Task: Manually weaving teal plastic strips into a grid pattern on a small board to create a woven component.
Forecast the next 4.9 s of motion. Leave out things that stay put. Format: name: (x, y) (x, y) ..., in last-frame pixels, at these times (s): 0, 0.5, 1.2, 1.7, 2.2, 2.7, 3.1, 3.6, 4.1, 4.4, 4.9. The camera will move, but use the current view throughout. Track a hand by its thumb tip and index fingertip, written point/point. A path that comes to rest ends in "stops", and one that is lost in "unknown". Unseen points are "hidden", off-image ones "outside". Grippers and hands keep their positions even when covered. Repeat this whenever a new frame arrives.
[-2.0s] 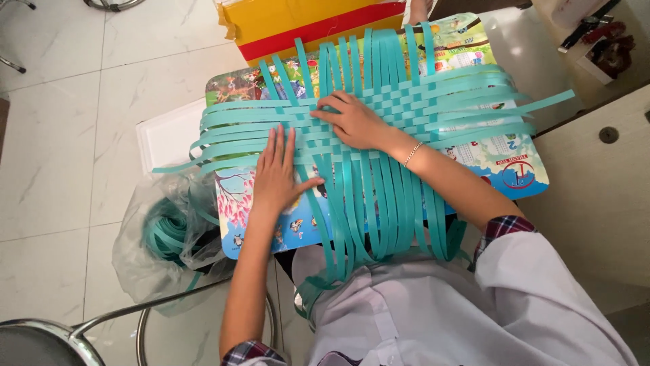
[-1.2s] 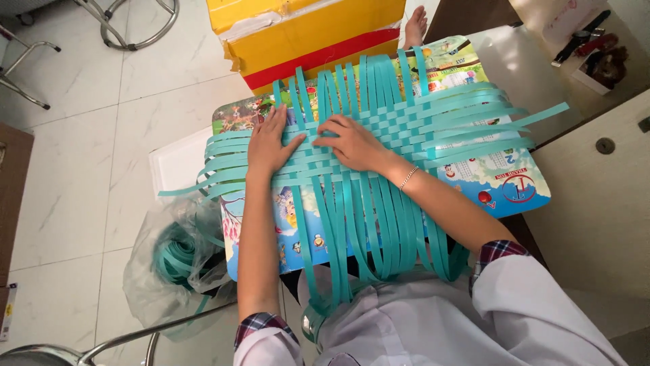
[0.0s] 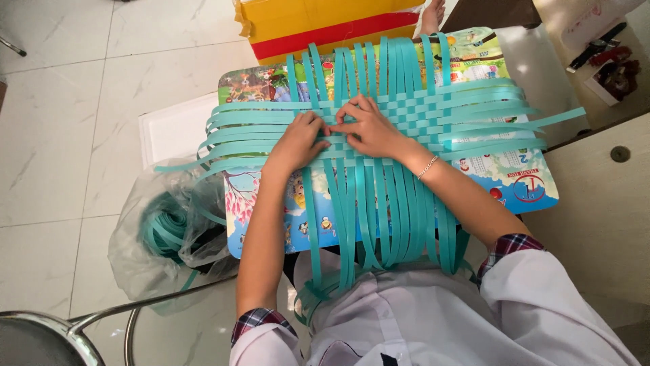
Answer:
left hand: (327, 144)/(325, 136) (321, 142)/(324, 129) (335, 171)/(323, 116) (320, 174)/(301, 119) (343, 212)/(334, 188) (341, 171)/(320, 158) (320, 137)/(329, 129) (320, 140)/(330, 128) (319, 144)/(328, 136) stops
right hand: (347, 134)/(337, 133) (336, 142)/(329, 128) (337, 140)/(330, 130) (332, 143)/(332, 130) (332, 131)/(337, 128) (332, 124)/(335, 117) (336, 122)/(338, 117) (343, 122)/(324, 111) (334, 101)/(323, 90) (333, 99)/(324, 96) (334, 99)/(323, 97)

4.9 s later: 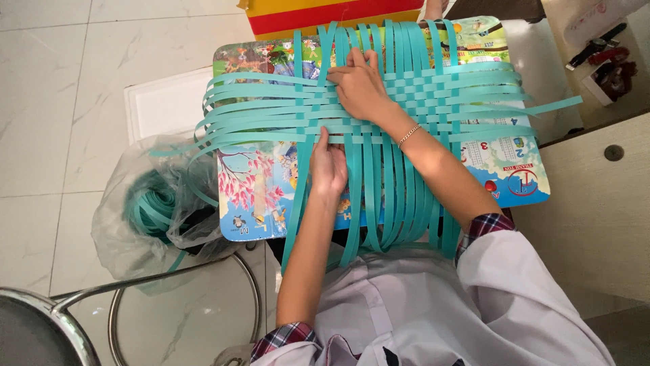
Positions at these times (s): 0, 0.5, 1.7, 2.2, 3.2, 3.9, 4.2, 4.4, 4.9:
left hand: (322, 128)/(329, 121) (326, 129)/(332, 124) (327, 147)/(330, 141) (331, 147)/(333, 150) (332, 148)/(332, 154) (330, 150)/(329, 140) (329, 143)/(329, 146) (329, 142)/(330, 137) (332, 144)/(331, 134)
right hand: (338, 80)/(326, 78) (342, 83)/(329, 67) (341, 87)/(333, 83) (342, 91)/(331, 86) (345, 96)/(327, 74) (344, 97)/(326, 85) (347, 106)/(326, 93) (345, 105)/(326, 97) (339, 129)/(344, 133)

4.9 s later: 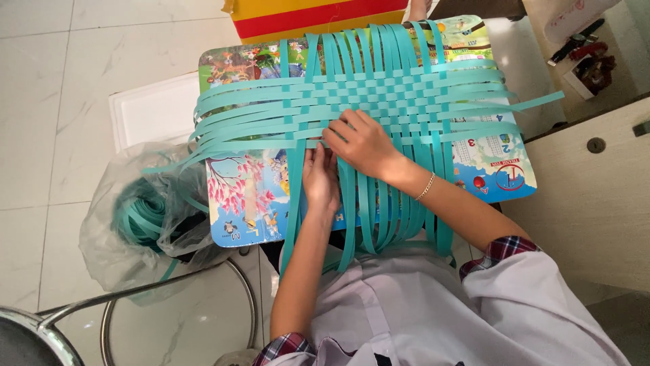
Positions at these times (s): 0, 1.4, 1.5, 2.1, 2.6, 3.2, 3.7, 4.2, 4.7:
left hand: (320, 146)/(319, 136) (328, 218)/(314, 191) (303, 202)/(283, 180) (312, 193)/(309, 177) (327, 192)/(318, 178) (325, 179)/(324, 168) (331, 160)/(334, 164) (333, 163)/(333, 172) (326, 145)/(326, 154)
right hand: (326, 131)/(331, 135) (331, 172)/(344, 185) (331, 177)/(343, 188) (327, 177)/(329, 178) (325, 189)/(325, 184) (328, 178)/(331, 177) (344, 126)/(337, 120) (345, 122)/(333, 125) (342, 115)/(330, 123)

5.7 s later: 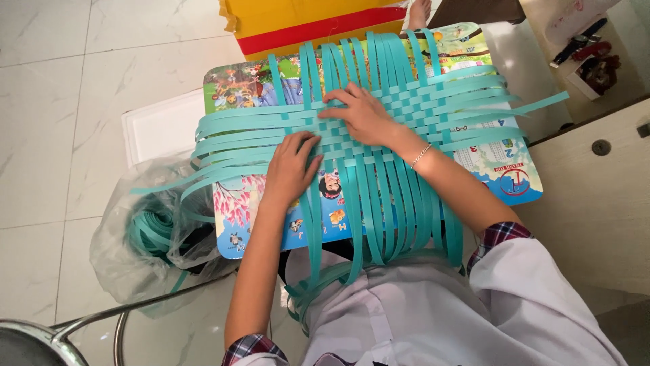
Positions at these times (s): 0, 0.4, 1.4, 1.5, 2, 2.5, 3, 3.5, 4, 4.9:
left hand: (320, 156)/(318, 141) (319, 157)/(318, 142) (321, 156)/(316, 140) (320, 156)/(317, 140) (317, 151)/(317, 138) (316, 151)/(317, 142) (317, 158)/(317, 146) (316, 161)/(315, 155) (315, 162)/(314, 153) (317, 167)/(315, 165)
right hand: (346, 113)/(324, 118) (341, 105)/(325, 113) (336, 83)/(313, 76) (337, 85)/(314, 75) (341, 89)/(313, 76) (327, 135)/(320, 137) (325, 143)/(324, 138) (328, 147)/(323, 139) stops

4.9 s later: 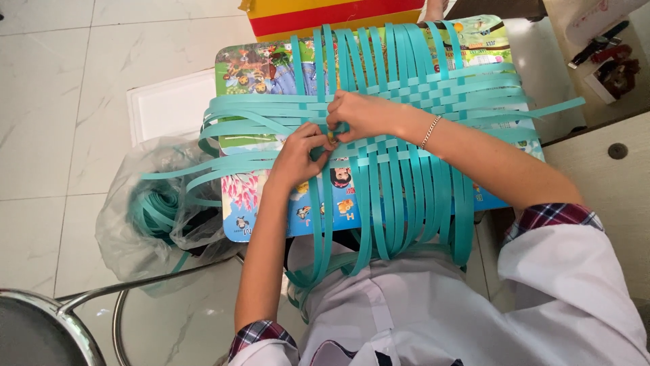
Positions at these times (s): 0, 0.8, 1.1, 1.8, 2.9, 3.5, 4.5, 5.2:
left hand: (329, 154)/(328, 151) (330, 151)/(329, 150) (330, 149)/(330, 141) (326, 130)/(332, 123) (325, 145)/(328, 142) (323, 143)/(333, 139) (321, 147)/(334, 143) (322, 149)/(333, 143)
right hand: (340, 138)/(338, 129) (341, 130)/(333, 130) (344, 128)/(334, 126) (347, 135)/(347, 135) (357, 107)/(336, 98) (350, 96)/(333, 81) (344, 130)/(336, 125) (340, 128)/(343, 126)

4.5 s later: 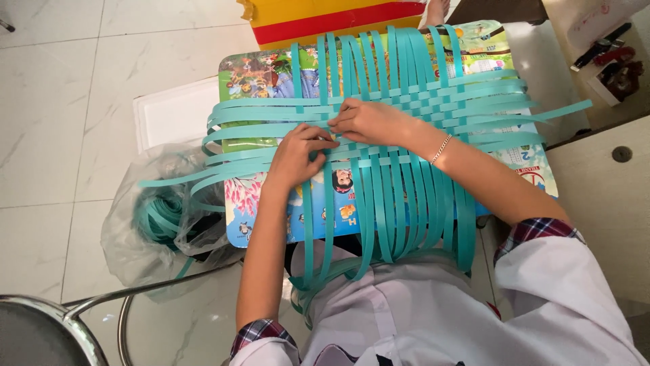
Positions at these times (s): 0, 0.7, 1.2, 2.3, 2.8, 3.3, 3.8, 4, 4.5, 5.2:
left hand: (322, 153)/(335, 149) (323, 155)/(334, 149) (325, 153)/(332, 148) (335, 163)/(332, 155) (336, 166)/(334, 154) (337, 164)/(325, 159) (335, 159)/(324, 157) (336, 159)/(325, 158) (338, 169)/(326, 156) (331, 155)/(328, 155)
right hand: (345, 135)/(337, 131) (341, 134)/(344, 132) (342, 138)/(345, 138) (350, 154)/(352, 156) (347, 151)/(349, 151) (341, 154)/(340, 143) (357, 146)/(342, 152) (348, 153)/(343, 149) (344, 162)/(334, 148) (340, 160)/(346, 161)

